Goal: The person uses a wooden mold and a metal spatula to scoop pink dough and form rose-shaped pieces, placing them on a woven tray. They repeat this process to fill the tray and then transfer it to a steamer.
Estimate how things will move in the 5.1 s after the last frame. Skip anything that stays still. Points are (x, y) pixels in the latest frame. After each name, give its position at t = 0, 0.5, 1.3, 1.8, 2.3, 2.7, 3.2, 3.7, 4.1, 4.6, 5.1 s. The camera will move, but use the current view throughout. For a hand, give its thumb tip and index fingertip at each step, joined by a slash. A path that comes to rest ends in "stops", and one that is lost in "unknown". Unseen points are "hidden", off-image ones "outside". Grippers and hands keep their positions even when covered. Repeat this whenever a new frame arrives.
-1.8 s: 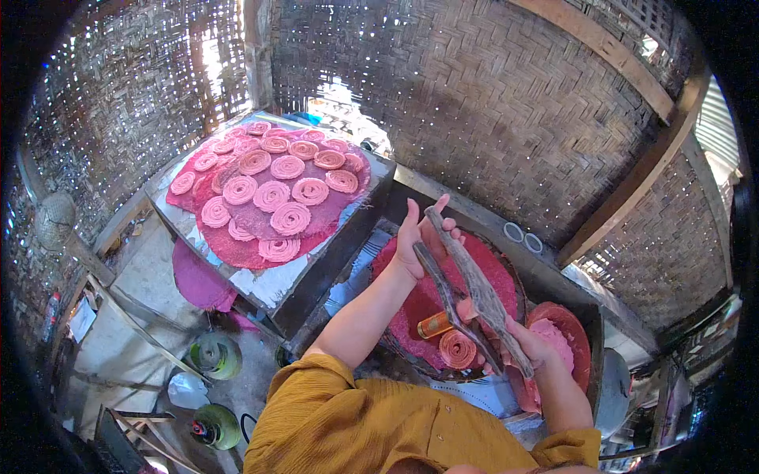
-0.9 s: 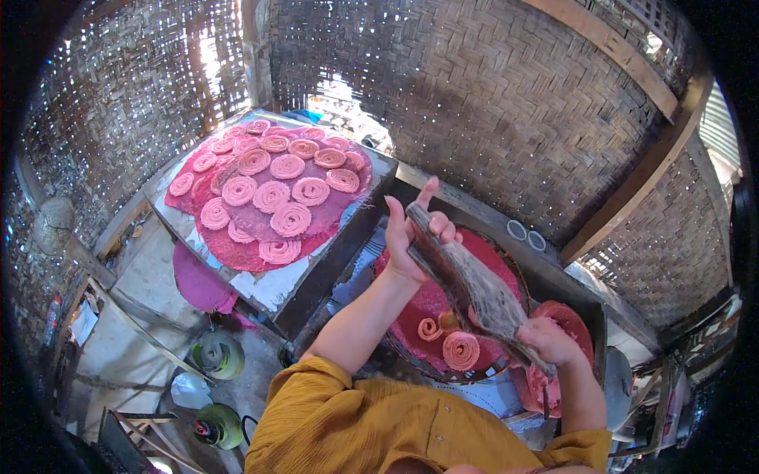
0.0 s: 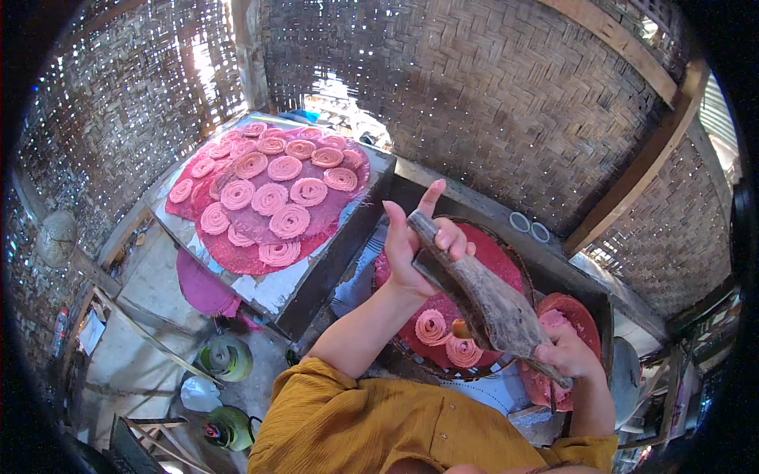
wooden press handle with white plunger: (498, 306) (476, 296) (480, 320) (484, 308) (507, 299) (482, 277) (429, 256) (427, 257) (431, 261) (433, 263) (450, 239)
wooden press handle with brass barrel: (472, 318) (451, 308) (452, 316) (457, 302) (483, 302) (456, 294) (415, 274) (411, 277) (410, 281) (414, 283) (428, 257)
left hand: (380, 204)/(439, 179) (345, 187)/(409, 160) (433, 309)/(437, 309) (438, 302)/(430, 306) (428, 341)/(442, 315) (395, 162)/(452, 164) (350, 181)/(385, 170) (333, 178)/(375, 164) (319, 176)/(370, 155) (309, 172)/(365, 155) (327, 150)/(380, 132)
right hand: (536, 350)/(523, 354) (512, 340)/(503, 343) (506, 363)/(494, 360) (505, 354)/(492, 349) (527, 348)/(506, 349) (513, 315)/(483, 336) (462, 272)/(457, 303) (463, 280)/(465, 306) (468, 290)/(471, 305) (473, 293)/(478, 313) (485, 277)/(491, 288)

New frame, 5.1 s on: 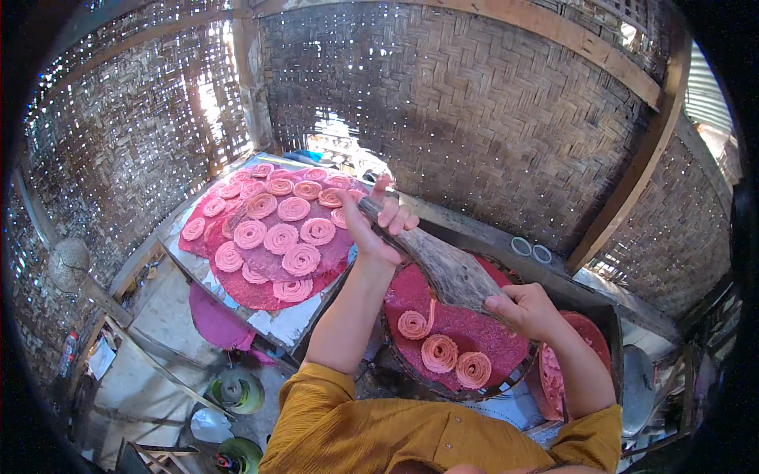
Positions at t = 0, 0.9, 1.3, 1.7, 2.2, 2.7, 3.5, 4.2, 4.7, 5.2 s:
wooden press handle with white plunger: (453, 270) (412, 272) (430, 290) (460, 301) (473, 300) (466, 291) (484, 283) (497, 289) (582, 398) (630, 427)
wooden press handle with brass barrel: (434, 288) (391, 294) (409, 311) (441, 319) (453, 317) (443, 299) (465, 291) (477, 289) (536, 408) (531, 374)
left hand: (337, 193)/(384, 175) (285, 176)/(341, 158) (309, 191)/(365, 183) (358, 199)/(409, 208) (384, 201)/(427, 214) (430, 263)/(442, 272) (421, 284)/(410, 305) (485, 311)/(482, 285) (535, 382)/(544, 373) (528, 388)/(544, 364)
right hand: (488, 303)/(495, 312) (456, 307)/(457, 317) (471, 324)/(470, 338) (493, 335)/(498, 344) (498, 334)/(503, 341) (490, 325)/(491, 339) (503, 322)/(494, 334) (507, 340)/(502, 335) (579, 401)/(606, 384) (665, 418)/(684, 407)

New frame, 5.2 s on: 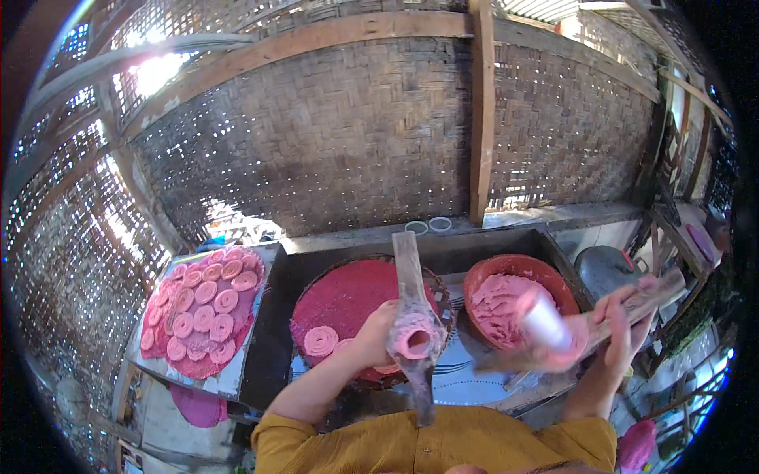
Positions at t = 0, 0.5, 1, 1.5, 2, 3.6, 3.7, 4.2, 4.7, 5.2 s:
wooden press handle with white plunger: (569, 338) (420, 320) (441, 341) (444, 339) (441, 341) (463, 331) (464, 333) (461, 335) (454, 332) (470, 339)
wooden press handle with brass barrel: (416, 338) (322, 316) (371, 327) (374, 318) (369, 325) (451, 309) (452, 311) (455, 309) (435, 297) (458, 316)
metal spatula: (508, 338) (508, 337) (533, 330) (547, 317) (535, 343) (536, 295) (542, 298) (512, 315) (523, 315) (534, 308)
left hand: (423, 351)/(425, 324) (386, 335)/(366, 286) (403, 347)/(390, 307) (411, 339)/(400, 307) (411, 343)/(401, 316) (468, 320)/(460, 297) (471, 323)/(464, 297) (470, 318)/(470, 296) (447, 285)/(453, 276) (476, 320)/(469, 298)
right hand: (612, 305)/(637, 278) (508, 341)/(512, 328) (545, 331)/(545, 334) (557, 323)/(558, 321) (543, 346)/(548, 345) (589, 302)/(591, 295) (585, 306)/(586, 299) (540, 326)/(538, 315) (522, 329)/(534, 309) (557, 313)/(570, 308)

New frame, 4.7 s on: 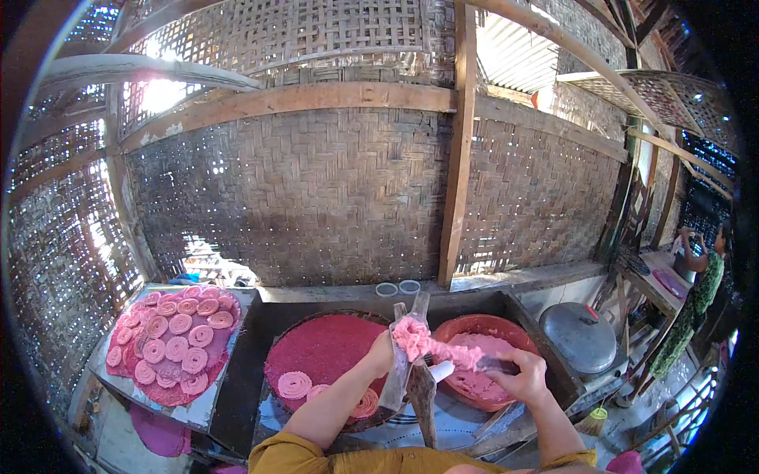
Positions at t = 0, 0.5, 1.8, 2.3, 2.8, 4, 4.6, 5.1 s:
wooden press handle with white plunger: (421, 382) (437, 386) (427, 377) (428, 387) (424, 400) (402, 338) (393, 342) (436, 290)
wooden press handle with brass barrel: (402, 350) (425, 365) (406, 350) (409, 352) (410, 340) (365, 368) (370, 364) (399, 361)
metal spatula: (486, 363) (496, 353) (465, 367) (464, 372) (450, 391) hidden hidden hidden
left hand: (414, 338)/(419, 331) (442, 369)/(435, 349) (413, 337)/(418, 328) (410, 343)/(410, 336) (410, 340)/(407, 328) (375, 392)/(379, 364) (384, 382)/(382, 345) (363, 319)/(382, 222)
right hand: (486, 374)/(497, 356) (518, 354)/(530, 351) (468, 375)/(478, 362) (467, 380)/(475, 367) (463, 395)/(469, 381) (405, 408)/(418, 345) (401, 396)/(404, 343) (463, 353)/(416, 366)

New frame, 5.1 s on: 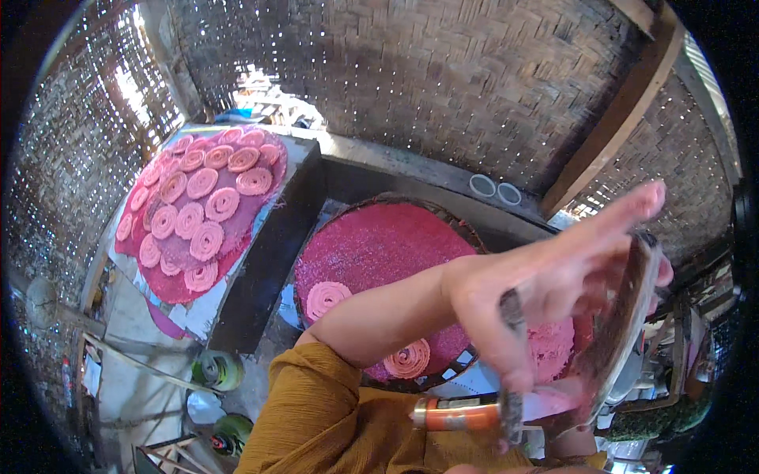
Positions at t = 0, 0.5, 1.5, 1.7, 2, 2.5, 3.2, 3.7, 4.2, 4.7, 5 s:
wooden press handle with white plunger: (619, 332) (517, 286) (517, 299) (525, 310) (517, 306) (528, 307) (535, 280) (502, 294) (510, 310) (544, 341) (556, 344)
wooden press handle with brass barrel: (508, 403) (478, 310) (474, 309) (482, 324) (474, 312) (488, 307) (492, 280) (460, 303) (465, 324) (502, 355) (520, 344)
left hand: (519, 374)/(631, 171) (432, 176)/(461, 187) (386, 167)/(429, 189) (397, 185)/(443, 209) (371, 163)/(417, 193) (393, 164)/(429, 200) (394, 175)/(460, 184) (370, 145)/(459, 123) (386, 147)/(471, 133) (458, 175)/(536, 175) (488, 179)/(564, 206)
right hand: (569, 397)/(505, 361) (552, 345)/(503, 330) (550, 385)/(521, 341) (557, 403)/(527, 350) (547, 402)/(523, 356) (550, 398)/(539, 347) (538, 372)/(524, 320) (522, 377)/(501, 337) (534, 394)/(506, 351) (547, 427)/(531, 377) (545, 429)/(539, 384)

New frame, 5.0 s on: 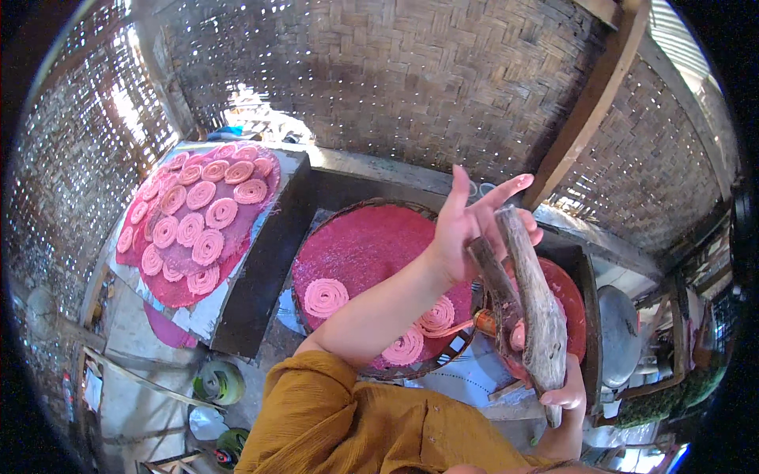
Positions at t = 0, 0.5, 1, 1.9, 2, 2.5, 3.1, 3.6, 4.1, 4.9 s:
wooden press handle with white plunger: (540, 314) (539, 308) (562, 301) (558, 303) (556, 302) (463, 263) (431, 259) (422, 253) (416, 258) (408, 258)
wooden press handle with brass barrel: (505, 318) (505, 302) (530, 301) (526, 306) (524, 302) (429, 285) (408, 281) (395, 268) (385, 267) (377, 269)
left hand: (457, 170)/(529, 186) (477, 279)/(473, 307) (480, 275)/(469, 300) (438, 314)/(443, 292) (437, 306)/(449, 274) (351, 151)/(407, 134) (337, 178)/(362, 161) (327, 161)/(344, 136) (313, 155)/(330, 127) (301, 152)/(318, 122)
right hand: (544, 401)/(533, 360) (537, 384)/(526, 350) (557, 373)/(541, 342) (554, 373)/(535, 346) (552, 372)/(533, 343) (500, 308)/(463, 311) (460, 295)/(454, 308) (458, 307)/(457, 303) (457, 324)/(458, 308) (449, 324)/(447, 303)

